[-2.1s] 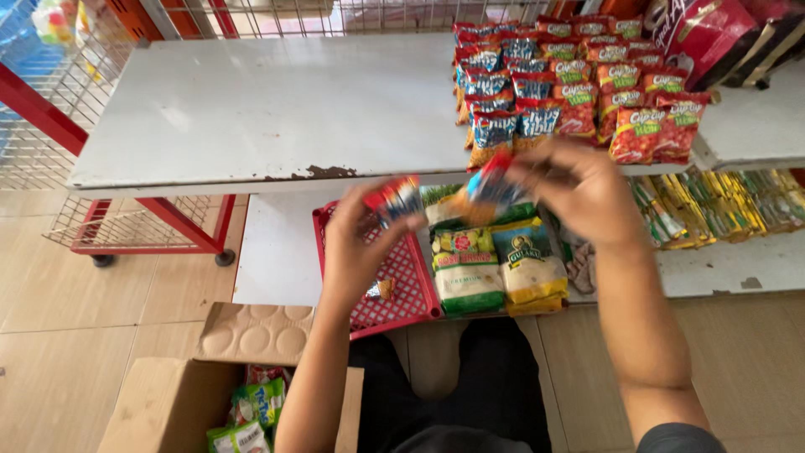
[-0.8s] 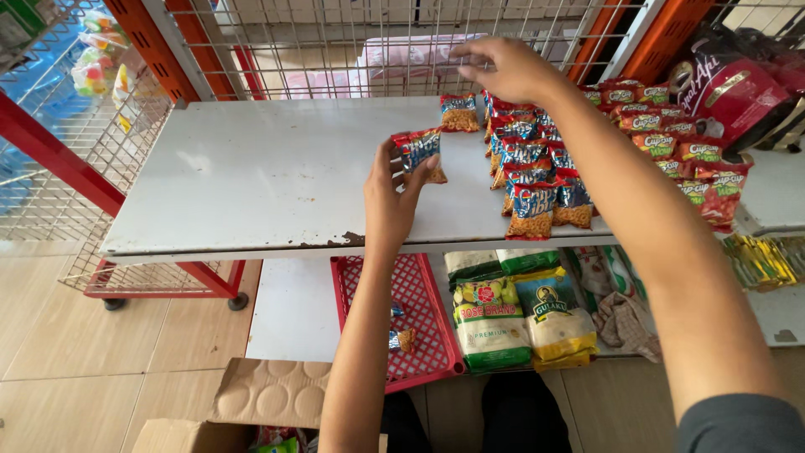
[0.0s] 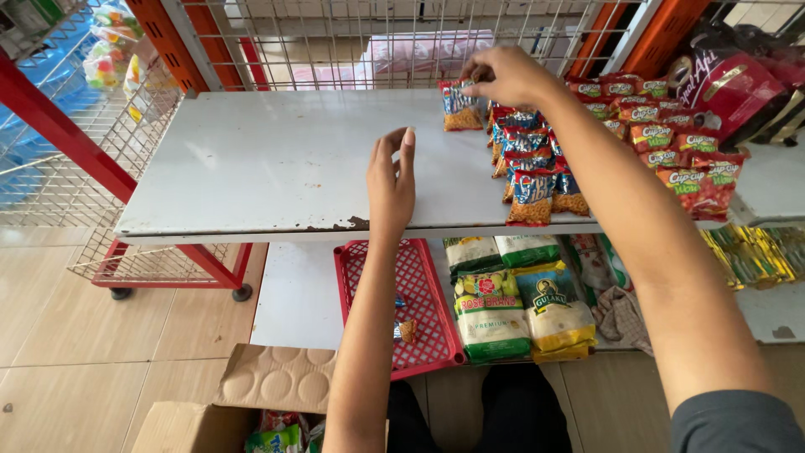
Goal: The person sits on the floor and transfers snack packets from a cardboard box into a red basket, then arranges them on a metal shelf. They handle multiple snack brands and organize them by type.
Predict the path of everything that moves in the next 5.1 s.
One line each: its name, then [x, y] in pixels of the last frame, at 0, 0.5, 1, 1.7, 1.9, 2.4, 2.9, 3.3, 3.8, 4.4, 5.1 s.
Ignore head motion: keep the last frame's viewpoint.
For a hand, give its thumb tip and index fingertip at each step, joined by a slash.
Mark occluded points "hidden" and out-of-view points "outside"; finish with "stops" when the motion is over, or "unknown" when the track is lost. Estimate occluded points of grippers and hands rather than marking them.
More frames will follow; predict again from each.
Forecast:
blue and red chips packet: [463, 106] [467, 113] [481, 100] stops
blue and red chips packet: hidden hidden hidden hidden hidden hidden [389, 335] [401, 328] [406, 339] [529, 100] [481, 111]
blue and red chips packet: hidden hidden hidden hidden hidden [391, 335] [373, 368] [339, 375] [341, 346] [414, 109] [424, 115]
blue and red chips packet: hidden hidden hidden hidden hidden [397, 357] [377, 387] [357, 410] [352, 390] [429, 162] [434, 167]
left hand: [409, 137]/[409, 133] [407, 139]/[407, 134] [386, 138]/[395, 132] [358, 366]/[356, 357] [356, 377]/[353, 366] [361, 376]/[358, 368] [385, 370]/[369, 351] [340, 382]/[343, 373] [335, 357]/[335, 349] [412, 119]/[405, 116] [425, 123]/[412, 136]
right hand: [464, 95]/[464, 78] [473, 100]/[473, 86] [503, 78]/[502, 62] [394, 359]/[373, 313] [396, 347]/[362, 321] [397, 357]/[390, 328] [394, 392]/[386, 359] [403, 326]/[406, 303] [415, 356]/[411, 337] [509, 114]/[529, 70] [478, 113]/[480, 81]

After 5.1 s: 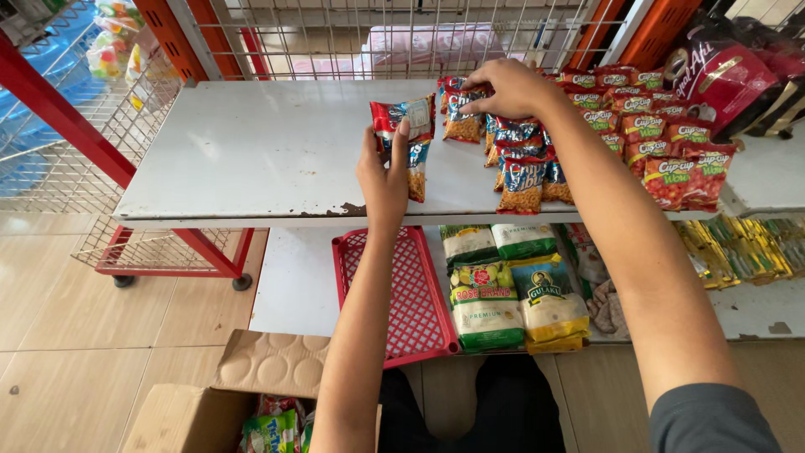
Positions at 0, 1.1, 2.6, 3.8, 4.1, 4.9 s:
blue and red chips packet: [404, 118] [425, 128] [474, 138] [470, 130] stops
blue and red chips packet: [414, 169] [417, 174] [418, 161] [474, 150] [474, 149] [468, 152]
left hand: [403, 126]/[393, 138] [394, 131]/[401, 121] [402, 126]/[407, 121] [407, 122]/[416, 118] [433, 140]/[438, 112] [467, 157]/[448, 122]
right hand: [463, 117]/[467, 86] [446, 142]/[436, 110] [466, 141]/[467, 110] [479, 159]/[484, 117] [479, 156]/[478, 119] [491, 148]/[493, 103]

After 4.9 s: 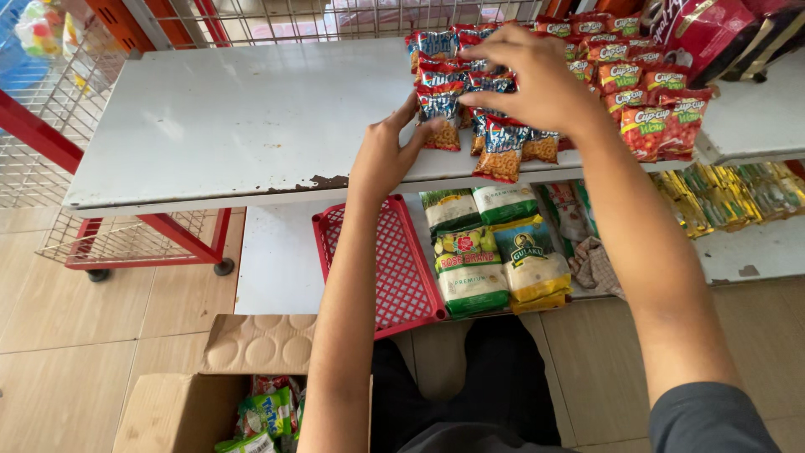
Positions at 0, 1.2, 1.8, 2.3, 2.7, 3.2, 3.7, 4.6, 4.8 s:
blue and red chips packet: [440, 117] [448, 143] [448, 137] [449, 139] [447, 138] [445, 136] [448, 135] hidden hidden
blue and red chips packet: [502, 150] [502, 150] [502, 150] [546, 117] [539, 123] [536, 125] [536, 125] hidden hidden
red plastic basket: [382, 266] [382, 266] [382, 266] [382, 266] [382, 266] [382, 266] [382, 266] [382, 266] [366, 267]
open cardboard box: [239, 403] [239, 403] [239, 403] [239, 403] [239, 403] [239, 403] [239, 403] outside outside
left hand: [440, 122]/[418, 87] [450, 142]/[420, 78] [453, 137]/[419, 83] [454, 159]/[419, 73] [454, 156]/[413, 69] [451, 161]/[415, 73] [434, 109]/[395, 59] outside outside
right hand: [464, 111]/[463, 63] [464, 160]/[457, 94] [451, 193]/[465, 134] [489, 159]/[507, 130] [525, 150]/[551, 122] [525, 160]/[561, 127] [518, 182]/[551, 152] [393, 360]/[376, 331] [400, 344]/[391, 333]

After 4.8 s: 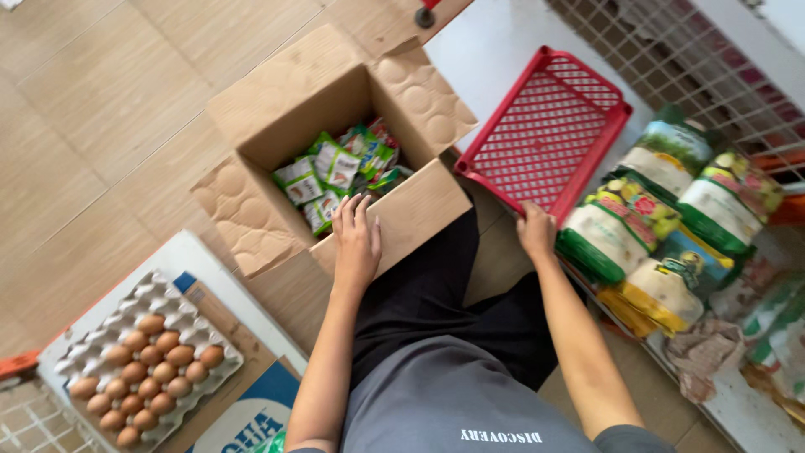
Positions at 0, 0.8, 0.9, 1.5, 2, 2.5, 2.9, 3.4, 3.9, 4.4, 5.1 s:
red plastic basket: [545, 136] [529, 119] stops
open cardboard box: [337, 154] [308, 137] [302, 132] [304, 128] [305, 121] [308, 125] [312, 124] [322, 131] [304, 128] [307, 133] [317, 135]
bunch of green TicTac packets: [320, 179] [320, 179] [314, 170] [318, 175] [319, 176] [319, 172] [353, 139] [548, 136] [524, 134] stops
bunch of green TicTac packets: hidden hidden hidden [358, 152] [358, 152] [358, 152] [358, 152] [358, 152] [341, 151] [366, 149] [351, 132]
left hand: [375, 221]/[365, 197] [322, 195]/[284, 166] [315, 193]/[277, 167] [313, 190]/[278, 166] [312, 187]/[289, 161] [312, 187]/[290, 161] [322, 179]/[271, 154] [323, 178]/[293, 151] [313, 184]/[279, 157] [318, 188]/[294, 160] [341, 194]/[322, 188]
right hand: [517, 214]/[521, 201] [312, 174]/[304, 123] [316, 179]/[318, 127] [315, 185]/[300, 138] [318, 180]/[303, 142] [317, 177]/[312, 157] [342, 140]/[342, 124] [531, 127]/[554, 109] [337, 159]/[328, 117] [385, 174]/[365, 144] [366, 128]/[360, 118]

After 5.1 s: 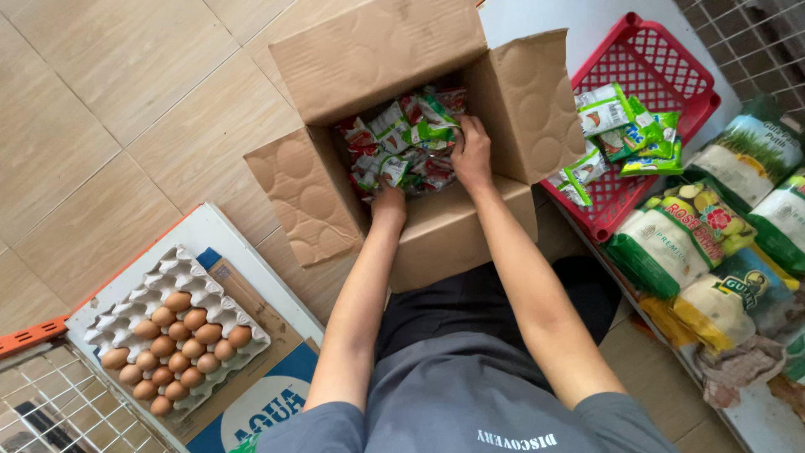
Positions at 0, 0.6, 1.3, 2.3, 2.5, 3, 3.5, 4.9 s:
red plastic basket: [626, 126] [626, 126] [626, 126] [626, 126] [626, 126] [626, 126] [626, 126] [667, 165]
open cardboard box: [409, 136] [409, 136] [409, 136] [409, 136] [409, 136] [409, 136] [409, 136] [426, 115]
bunch of green TicTac packets: [435, 126] [430, 156] [446, 154] [468, 145] [469, 146] [498, 156] [664, 244] hidden
bunch of green TicTac packets: [381, 166] [389, 134] [387, 132] [376, 150] [381, 163] [389, 158] [636, 191] hidden
left hand: [398, 184]/[375, 173] [383, 171]/[381, 142] [394, 170]/[407, 152] [375, 181]/[375, 180] [411, 172]/[403, 172] [374, 185]/[365, 176] [591, 205]/[592, 191] [517, 140]/[524, 97]
right hand: [460, 127]/[455, 115] [441, 152]/[439, 114] [471, 159]/[461, 134] [496, 148]/[497, 128] [497, 146]/[498, 127] [530, 159]/[538, 142] [711, 261]/[726, 254] [677, 241]/[705, 228]

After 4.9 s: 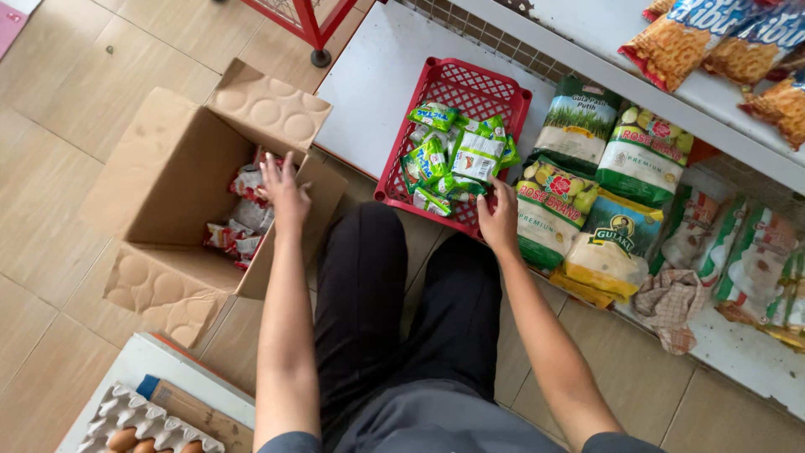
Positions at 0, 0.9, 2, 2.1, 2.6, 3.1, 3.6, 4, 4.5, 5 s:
red plastic basket: [455, 145] [487, 136] stops
open cardboard box: [216, 201] [234, 183] stops
green TicTac packet: [477, 155] [476, 137] [416, 124] [413, 129] [452, 128] [514, 92] [480, 87] [437, 73] [441, 86] [462, 76]
green TicTac packet: hidden hidden hidden hidden hidden hidden [510, 133] [520, 130] [521, 105] [476, 96]
left hand: [310, 185]/[289, 155] [448, 107]/[451, 93] [395, 107]/[381, 100] [395, 118]/[380, 105] [417, 94]/[418, 99] [454, 75]/[470, 73] [454, 82]/[460, 74] [410, 69]/[415, 62] [431, 93]/[417, 67] [448, 88]/[449, 76]
right hand: [480, 196]/[491, 175] [462, 143]/[481, 139] [445, 123]/[440, 112] [444, 130]/[438, 120] [488, 130]/[490, 124] [553, 105]/[550, 106] [507, 99]/[514, 87] [507, 155]/[525, 113] [528, 121]/[530, 97] [467, 118]/[493, 80]

